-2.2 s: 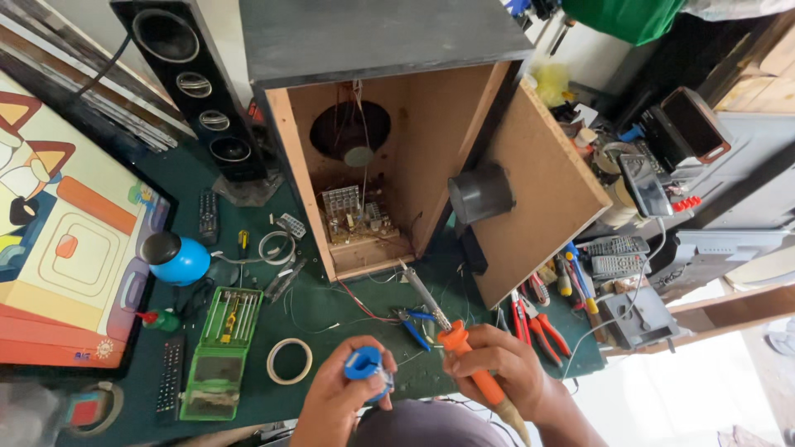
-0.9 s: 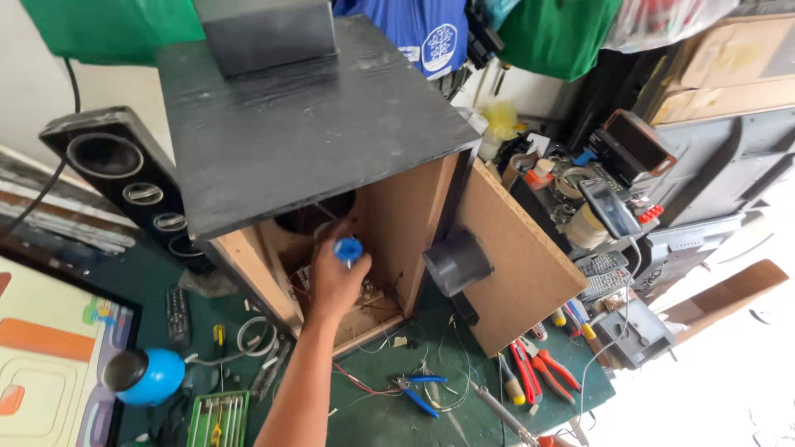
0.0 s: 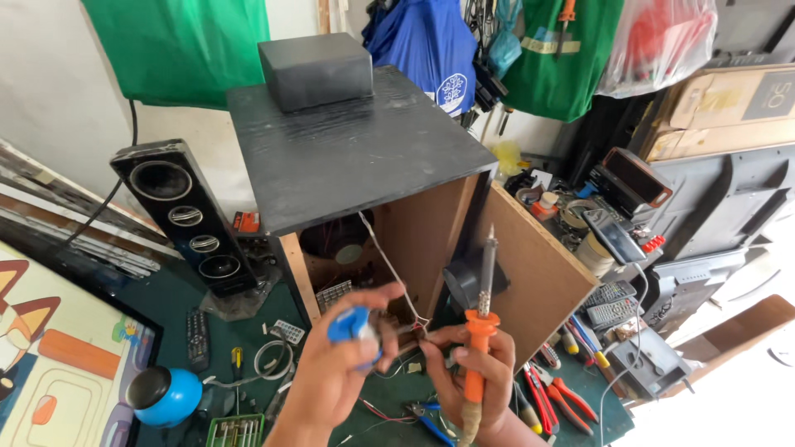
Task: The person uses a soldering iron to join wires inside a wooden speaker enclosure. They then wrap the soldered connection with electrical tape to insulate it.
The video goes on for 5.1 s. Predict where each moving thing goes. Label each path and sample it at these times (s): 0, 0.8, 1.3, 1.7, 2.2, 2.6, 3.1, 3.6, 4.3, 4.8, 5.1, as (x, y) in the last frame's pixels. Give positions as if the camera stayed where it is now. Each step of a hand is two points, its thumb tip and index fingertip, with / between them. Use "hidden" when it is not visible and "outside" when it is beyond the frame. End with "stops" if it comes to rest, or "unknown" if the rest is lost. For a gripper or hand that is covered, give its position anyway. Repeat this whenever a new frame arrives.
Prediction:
orange-handled soldering iron: (481, 325) (469, 322) (487, 339) (477, 346) (502, 376) (496, 388) (491, 391) (485, 394) (493, 398) (485, 395) (484, 395)
blue spool of solder: (353, 334) (368, 378) (351, 376) (352, 384) (351, 389) (356, 390) (360, 389) (370, 391) (381, 390) stops
white speaker cable: (393, 271) (365, 288) (354, 296) (347, 301) (351, 297) (344, 297) (352, 292) (358, 291) stops
left hand: (376, 348)/(386, 307) (405, 376)/(400, 354) (389, 363)/(385, 369) (387, 375)/(385, 376) (386, 375)/(387, 374) (390, 371)/(388, 374) (394, 371)/(391, 370) (404, 370)/(396, 370) (411, 369)/(398, 366) stops
right hand: (428, 345)/(462, 359) (424, 359)/(455, 357) (456, 372)/(481, 377) (472, 392)/(474, 376) (532, 415)/(525, 382) (522, 425)/(518, 395) (515, 428)/(510, 397) (505, 427)/(502, 398) (499, 429)/(510, 405) (491, 426)/(498, 404) (491, 425)/(498, 404)

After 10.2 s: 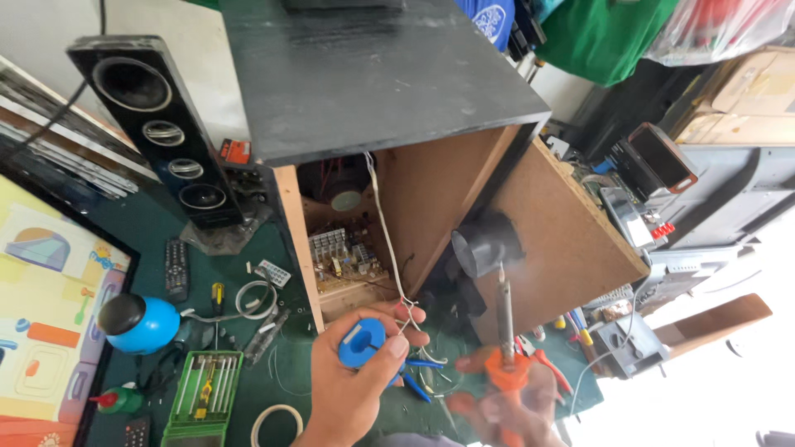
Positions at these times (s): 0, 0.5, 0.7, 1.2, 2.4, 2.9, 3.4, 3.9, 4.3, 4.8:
orange-handled soldering iron: (507, 366) (491, 330) (457, 330) (465, 307) (461, 303) (463, 299) (465, 295) (462, 295) (463, 290) (505, 306)
blue spool of solder: (363, 344) (367, 341) (370, 338) (378, 334) (376, 332) (374, 321) (373, 317) (374, 314) stops
white speaker cable: (389, 245) (387, 243) (385, 243) (379, 245) (390, 240) (401, 240) (383, 242) (408, 241) (386, 242) (392, 241)
left hand: (404, 338)/(402, 344) (412, 346)/(401, 343) (414, 344)/(401, 339) (408, 344)/(404, 325) (407, 333)/(411, 322) (404, 314)/(408, 326) (402, 308)/(411, 310) (398, 305)/(406, 313) (402, 302)/(412, 306) (404, 305)/(412, 303)
right hand: (484, 407)/(484, 382) (444, 362)/(469, 346) (440, 372)/(417, 342) (429, 327)/(451, 339) (414, 335)/(453, 338) (415, 339)/(457, 331) (413, 339)/(459, 326) (417, 332)/(458, 326) (417, 328)/(457, 322) (472, 348)/(496, 335)

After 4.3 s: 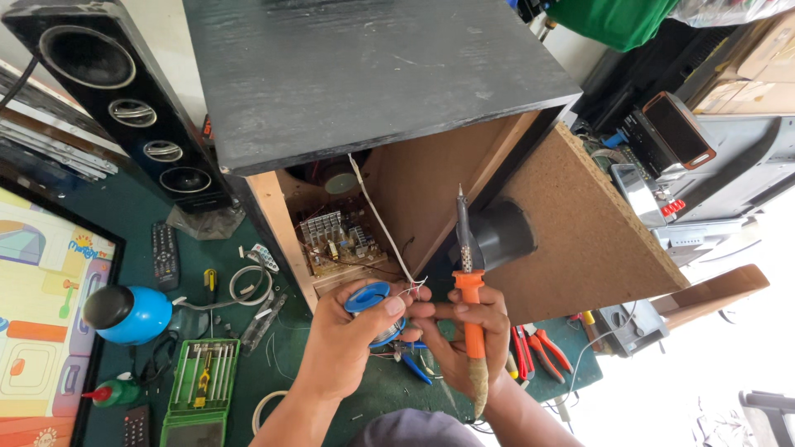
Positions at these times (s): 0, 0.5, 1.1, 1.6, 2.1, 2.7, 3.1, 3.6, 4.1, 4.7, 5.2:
orange-handled soldering iron: (468, 282) (516, 305) (531, 352) (520, 365) (515, 368) (511, 368) (511, 368) (511, 368) (520, 369) (513, 368) (520, 369)
white speaker cable: (385, 231) (392, 232) (399, 229) stops
left hand: (404, 299)/(414, 302) (405, 303)/(415, 300) (414, 303)/(424, 299) stops
right hand: (419, 320)/(462, 318) (480, 350)/(506, 336) (545, 386)/(557, 362) (538, 396)/(543, 375) (531, 397)/(536, 377) (524, 399)/(530, 382) (524, 398)/(530, 383) (523, 396)/(530, 381) (532, 401)/(539, 385) (528, 396)/(534, 382) (534, 399)/(541, 383)

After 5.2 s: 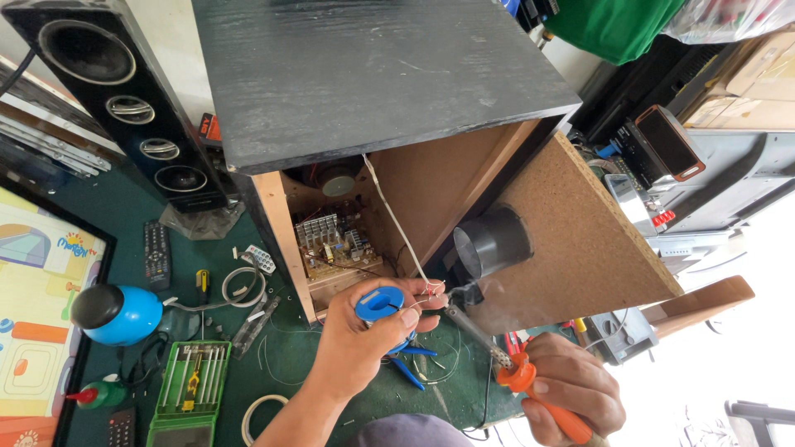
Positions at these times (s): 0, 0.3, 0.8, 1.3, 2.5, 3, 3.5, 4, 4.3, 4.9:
orange-handled soldering iron: (517, 374) (511, 375) (514, 382) (510, 375) (523, 380) (528, 394) (526, 397) (540, 366) (512, 345) (500, 303)
blue spool of solder: (381, 308) (382, 308) (383, 308) (381, 309) (380, 309) (366, 318) (366, 320) (370, 318) (368, 324) (371, 330)
white speaker cable: (401, 231) (401, 231) (403, 231) (403, 232) (399, 231) (381, 233) (385, 235) (391, 232) (387, 240) (394, 228)
left hand: (417, 309)/(426, 308) (419, 310)/(426, 308) (418, 311)/(424, 309) (418, 311)/(424, 309) (417, 309)/(425, 305) (387, 312)/(403, 308) (389, 316)/(405, 312) (396, 314)/(410, 306) (383, 315)/(399, 323) (405, 329)/(409, 328)
right hand: (530, 404)/(537, 388) (524, 405)/(530, 389) (526, 410)/(535, 397) (523, 405)/(529, 389) (536, 411)/(545, 397) (542, 413)/(544, 400) (529, 406)/(521, 396) (546, 396)/(524, 360) (449, 354)/(484, 371) (439, 321)/(483, 339)

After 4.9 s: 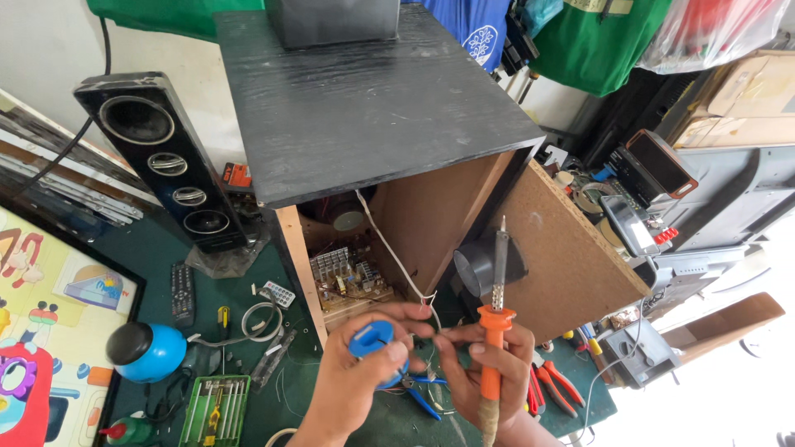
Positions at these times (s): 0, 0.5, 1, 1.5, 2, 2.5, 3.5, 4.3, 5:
orange-handled soldering iron: (496, 320) (480, 316) (481, 320) (458, 305) (451, 327) (454, 330) (460, 279) (449, 259) (439, 250)
blue spool of solder: (376, 349) (393, 348) (399, 344) (402, 341) (407, 332) (406, 336) (393, 360) stops
white speaker cable: (394, 256) (392, 261) (415, 253) (406, 252) (395, 253) (383, 253) (387, 261) (393, 259) (394, 258)
left hand: (407, 347)/(411, 346) (428, 351)/(426, 349) (425, 339)/(426, 346) (365, 312)/(420, 339) (385, 326)/(412, 319) (431, 362)/(402, 334) (424, 407)/(397, 335) (429, 402)/(395, 336) (412, 407)/(403, 350)
right hand: (441, 341)/(480, 354) (427, 351)/(470, 349) (444, 345)/(473, 358) (435, 342)/(457, 343) (432, 365)/(440, 356) (441, 360)/(448, 361) (421, 324)/(451, 312) (412, 308)/(441, 290) (412, 301)/(437, 278)

